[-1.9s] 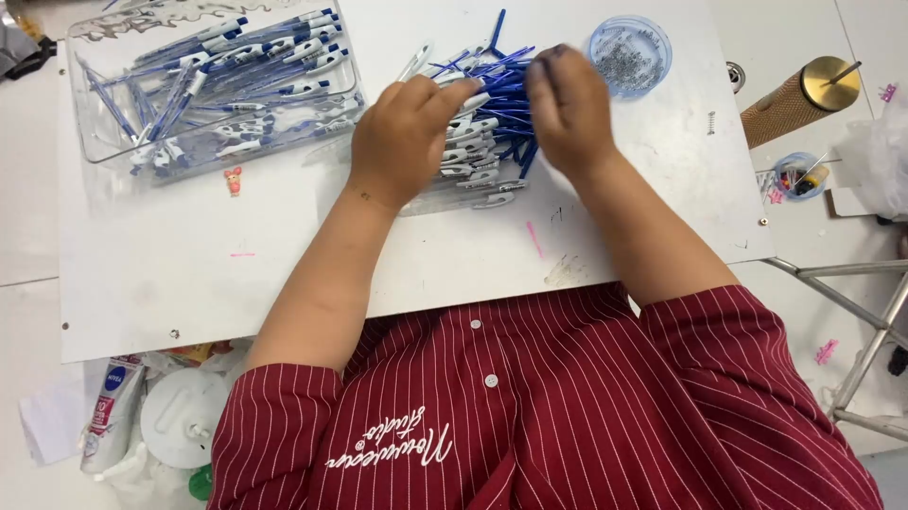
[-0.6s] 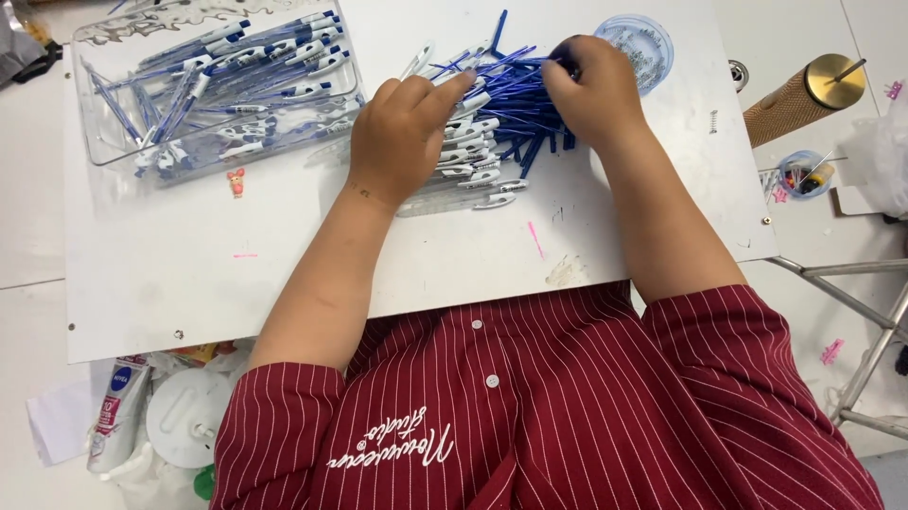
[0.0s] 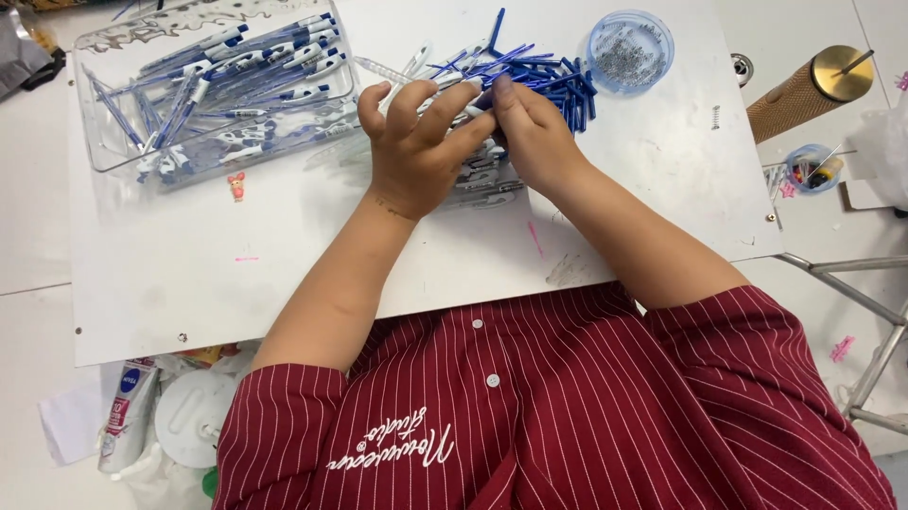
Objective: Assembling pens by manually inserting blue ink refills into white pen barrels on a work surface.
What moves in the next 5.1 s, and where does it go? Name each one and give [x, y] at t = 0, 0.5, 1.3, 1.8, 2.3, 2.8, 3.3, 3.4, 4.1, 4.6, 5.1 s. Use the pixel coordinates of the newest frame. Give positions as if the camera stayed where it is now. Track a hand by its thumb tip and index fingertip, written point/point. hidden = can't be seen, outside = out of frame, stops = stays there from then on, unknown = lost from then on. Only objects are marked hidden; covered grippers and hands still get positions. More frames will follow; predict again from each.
clear pen barrel with white clip: hidden hidden hidden hidden hidden [380, 130] [483, 112] [480, 118] [435, 106] [435, 97] [413, 91]
left hand: [474, 101]/[486, 120] [460, 96]/[485, 108] [424, 79]/[408, 58] [307, 49]/[281, 136] [281, 44]/[272, 117] [457, 175]/[410, 139] [541, 209]/[546, 170] [505, 152]/[534, 140] [439, 102]/[466, 91] [438, 106]/[483, 81] [421, 96]/[454, 72]
right hand: [499, 76]/[503, 126] [490, 82]/[495, 110] [617, 16]/[612, 19] [607, 25]/[618, 31] [604, 17]/[612, 36] [499, 90]/[496, 54] [478, 117]/[465, 93] [474, 126]/[464, 100] [485, 111]/[485, 103] [502, 94]/[510, 107] [545, 56]/[561, 84]

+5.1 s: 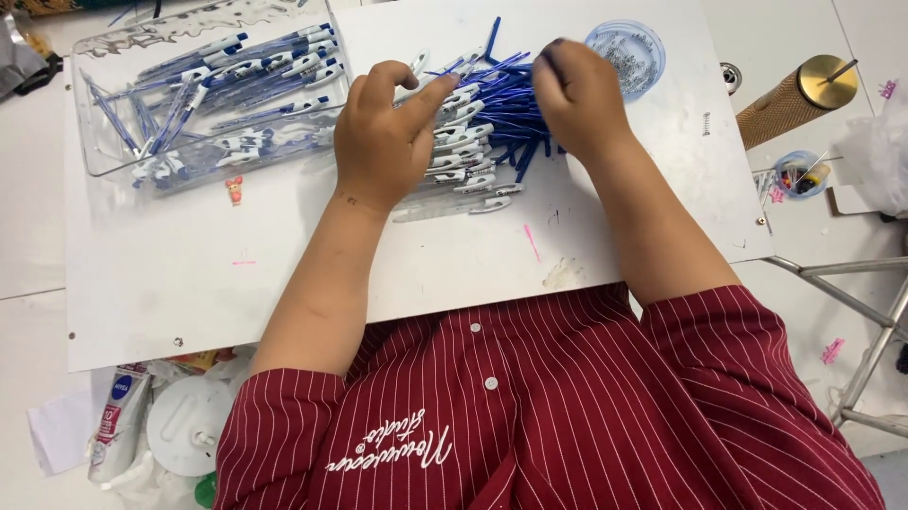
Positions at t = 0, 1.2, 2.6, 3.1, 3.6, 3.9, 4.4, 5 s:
clear pen barrel with white clip: [411, 96] [423, 109] [429, 104] hidden hidden hidden hidden hidden
left hand: [420, 102]/[452, 78] [424, 97]/[466, 85] [448, 118]/[478, 97] [322, 46]/[292, 24] [328, 61]/[303, 142] [325, 61]/[291, 138] [327, 62]/[296, 143] [328, 64]/[303, 149]
right hand: [541, 63]/[556, 91] [522, 55]/[518, 82] [514, 60]/[527, 100] [603, 31]/[607, 36] [588, 35]/[594, 49] [589, 30]/[598, 66] stops

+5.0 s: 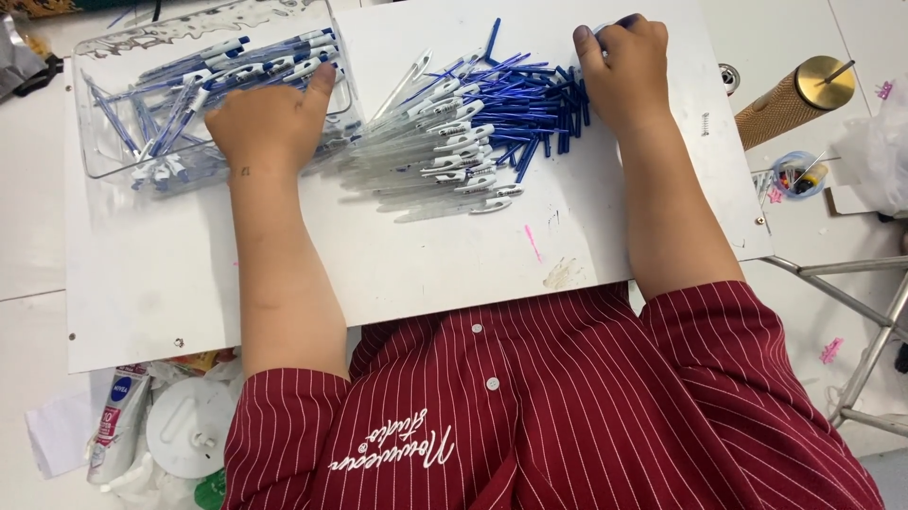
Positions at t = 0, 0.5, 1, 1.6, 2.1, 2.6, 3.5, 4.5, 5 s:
clear pen barrel with white clip: hidden [283, 103] [425, 130] [429, 127] [436, 121] [430, 119] [434, 112] [416, 109] [427, 106]
left hand: [327, 64]/[302, 149] [330, 73]/[296, 131] [464, 148]/[434, 106] [454, 125]/[466, 118] [462, 123]/[478, 109] [451, 115]/[468, 111] [442, 118]/[477, 109] [416, 114]/[457, 99] [462, 112]/[480, 113]
right hand: [582, 27]/[590, 66] [577, 26]/[583, 36] [468, 141]/[459, 121] [484, 119]/[484, 117] [491, 111]/[498, 120] [509, 90]/[527, 125] [467, 139]/[466, 128] [534, 66]/[519, 76] [495, 88]/[492, 118]

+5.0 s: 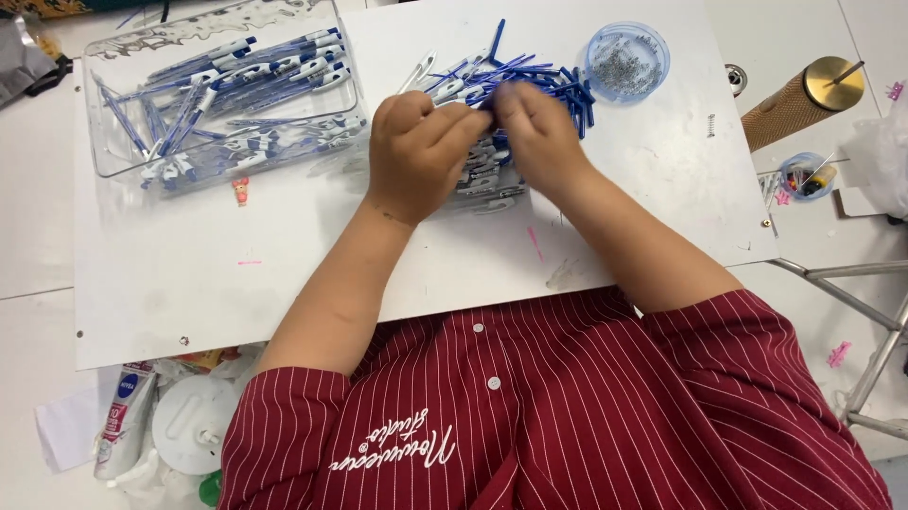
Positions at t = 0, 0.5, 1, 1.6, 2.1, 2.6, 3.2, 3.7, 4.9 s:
clear pen barrel with white clip: [433, 108] [412, 96] [431, 114] hidden hidden hidden hidden hidden hidden
clear pen barrel with white clip: hidden hidden hidden hidden hidden hidden hidden [284, 96] [440, 126]
left hand: [468, 114]/[486, 115] [479, 112]/[489, 130] [469, 125]/[479, 110] [321, 60]/[290, 138] [323, 65]/[300, 152] [304, 60]/[285, 128] [328, 70]/[287, 137] [317, 68]/[284, 112] [452, 131]/[464, 122]
right hand: [501, 90]/[498, 120] [498, 82]/[504, 133] [579, 23]/[565, 50] [587, 44]/[598, 51] [581, 38]/[596, 69] [582, 32]/[589, 52] [569, 41]/[580, 64] [574, 36]/[579, 31] [494, 115]/[496, 111]

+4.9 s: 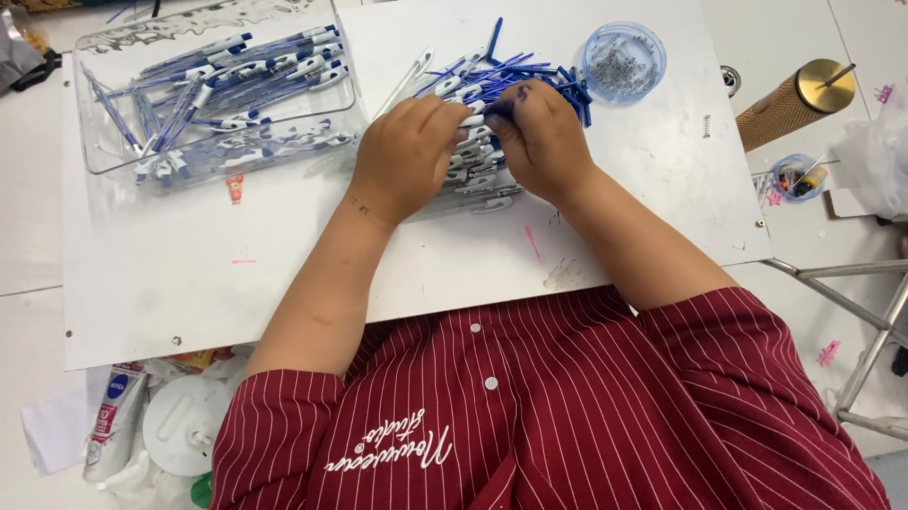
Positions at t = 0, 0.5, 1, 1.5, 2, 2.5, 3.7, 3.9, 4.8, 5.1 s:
clear pen barrel with white clip: [440, 125] [432, 114] [426, 102] [429, 110] [423, 109] [422, 104] [417, 106] [402, 93] [426, 112] [410, 176]
left hand: [452, 130]/[464, 121] [435, 138]/[483, 102] [430, 126]/[473, 89] [444, 109]/[486, 111] [455, 105]/[483, 127] [408, 109]/[477, 108] [430, 104]/[469, 98] [477, 102]/[481, 118] [455, 115]/[478, 98] [399, 72]/[398, 49]
right hand: [494, 114]/[496, 110] [509, 87]/[521, 113] [525, 76]/[535, 90] [501, 89]/[496, 117] [495, 87]/[504, 133] [498, 93]/[517, 112] [490, 100]/[488, 98] [499, 88]/[498, 125] [544, 48]/[532, 95] [622, 46]/[638, 73]

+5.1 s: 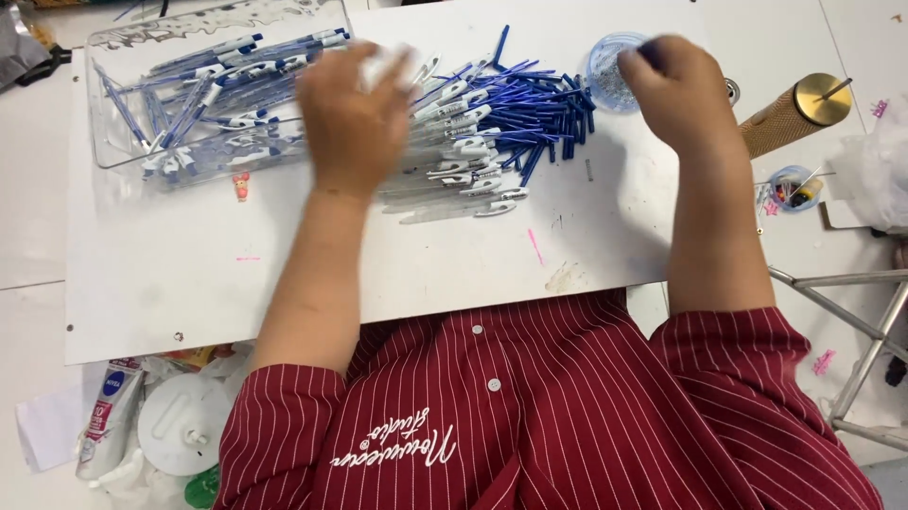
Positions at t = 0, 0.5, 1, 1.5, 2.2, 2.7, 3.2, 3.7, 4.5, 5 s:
clear pen barrel with white clip: [425, 176] [396, 283] [396, 283] [396, 283] [396, 283] [415, 233] [431, 236] stops
clear pen barrel with white clip: hidden hidden hidden hidden [282, 97] [281, 88] [437, 161] [451, 153] [438, 134] [412, 109]
left hand: [408, 76]/[408, 53] [310, 67]/[306, 77] [313, 66]/[286, 147] [316, 72]/[294, 148] [313, 62]/[279, 120] [331, 86]/[295, 110] [481, 186]/[474, 131] [491, 168]/[471, 111] [474, 132]/[484, 121] [428, 113]/[465, 97]
right hand: [627, 56]/[642, 83] [599, 165]/[618, 159] [607, 113]/[619, 114] [576, 84]/[581, 84] [437, 259]/[433, 244] [438, 229]/[437, 222] [467, 172]/[467, 166] [480, 151]/[478, 146] [504, 121]/[506, 139] [542, 85]/[540, 94]

